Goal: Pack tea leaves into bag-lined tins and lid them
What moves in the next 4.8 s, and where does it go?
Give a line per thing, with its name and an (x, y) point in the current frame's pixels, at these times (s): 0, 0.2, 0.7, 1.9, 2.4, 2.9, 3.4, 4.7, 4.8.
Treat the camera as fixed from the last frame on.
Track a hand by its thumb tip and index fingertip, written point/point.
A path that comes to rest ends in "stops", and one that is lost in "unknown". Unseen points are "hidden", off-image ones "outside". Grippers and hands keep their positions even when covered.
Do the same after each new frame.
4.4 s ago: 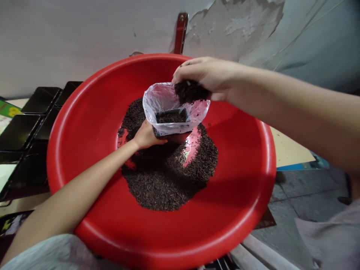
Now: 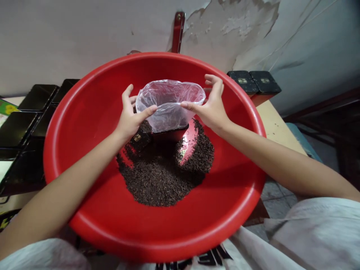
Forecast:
clear plastic liner bag: (170, 105) (170, 105) (169, 108) (168, 117) (169, 121) (169, 122) (168, 120) (163, 120) (164, 123)
left hand: (154, 114)/(137, 83) (155, 127)/(148, 106) (165, 117)/(164, 113) (166, 124)/(164, 123) (174, 134)/(178, 131) (175, 134)/(171, 120) (171, 137)/(171, 121) (140, 139)/(130, 129) (139, 139)/(130, 129)
right hand: (183, 108)/(194, 80) (181, 121)/(184, 104) (174, 120)/(169, 117) (169, 112)/(169, 112) (169, 115)/(167, 112) (170, 116)/(169, 115) (176, 143)/(167, 119) (165, 131)/(164, 119) (167, 126)/(164, 120)

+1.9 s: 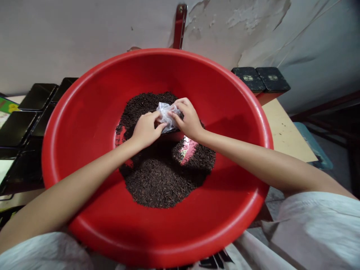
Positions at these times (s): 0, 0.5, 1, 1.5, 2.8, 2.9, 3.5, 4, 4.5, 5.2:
black tin lid with gold emblem: (137, 137) (137, 137) (137, 137) (137, 137) (140, 141) (139, 139) (126, 121) (171, 118) stops
left hand: (165, 124)/(164, 123) (173, 134)/(178, 132) (175, 135)/(171, 120) (171, 137)/(171, 121) (140, 138)/(131, 129) (139, 139)/(131, 128) (123, 108)/(121, 111) (155, 110)/(159, 109) (159, 117)/(152, 109) (152, 110)/(155, 124)
right hand: (169, 112)/(169, 112) (169, 115)/(167, 112) (170, 116)/(169, 115) (176, 143)/(167, 119) (165, 131)/(164, 119) (167, 127)/(164, 120) (168, 124)/(168, 111) (181, 97)/(177, 95) (178, 106)/(177, 100) (178, 98)/(178, 110)

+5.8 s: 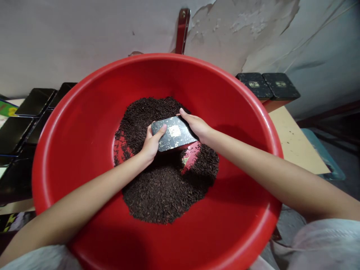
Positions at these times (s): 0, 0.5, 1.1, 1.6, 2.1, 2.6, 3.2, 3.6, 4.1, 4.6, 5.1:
red rectangular tea tin: (175, 149) (174, 147) (174, 146) (195, 145) outside (285, 149) (271, 139) (258, 131) (253, 126) (277, 131) (277, 131)
black tin lid with gold emblem: (174, 133) (173, 131) (174, 132) (200, 123) hidden (311, 129) (288, 125) (273, 116) (259, 109) (273, 114) (273, 114)
left hand: (165, 125)/(159, 123) (163, 124)/(158, 116) (175, 152)/(170, 113) (191, 147)/(212, 99) unknown
right hand: (177, 108)/(174, 116) (180, 111)/(179, 109) (174, 154)/(168, 114) (202, 148)/(209, 101) unknown

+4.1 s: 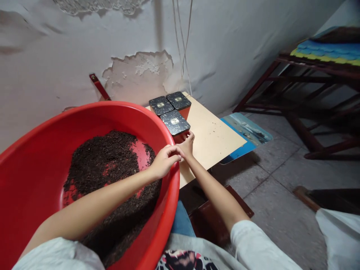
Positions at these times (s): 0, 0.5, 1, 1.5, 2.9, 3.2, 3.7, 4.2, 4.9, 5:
dark red tin with gold interior: hidden hidden outside outside outside outside (85, 168) (110, 151) (109, 157) (107, 157)
black tin lid with gold underside: hidden hidden hidden hidden hidden hidden (44, 187) (48, 162) (65, 185) (36, 204)
clear plastic liner bag: hidden hidden hidden hidden hidden hidden hidden (110, 147) (108, 155) (106, 155)
left hand: (181, 157)/(182, 158) (135, 183)/(139, 183) outside outside unknown
right hand: (176, 143)/(186, 132) (188, 142)/(199, 131) (103, 223)/(103, 213) (48, 264)/(56, 250) outside unknown

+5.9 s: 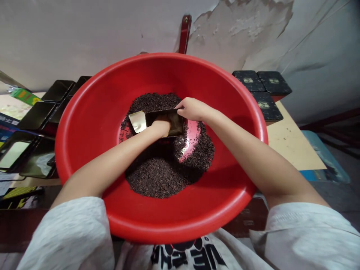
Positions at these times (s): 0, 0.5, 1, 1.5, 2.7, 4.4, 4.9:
dark red tin with gold interior: (166, 125) (169, 129) (166, 130) (166, 130) (166, 130) hidden (166, 134)
clear plastic liner bag: (178, 118) (179, 118) (167, 106) (166, 107) (167, 109) hidden hidden
left hand: (169, 133)/(172, 130) (166, 120)/(168, 121) (153, 113)/(156, 93) (151, 101)/(152, 107) (162, 116)/(167, 120) unknown
right hand: (181, 111)/(176, 118) (186, 112)/(183, 113) (176, 100)/(177, 99) (179, 101)/(176, 101) (184, 110)/(180, 108) unknown

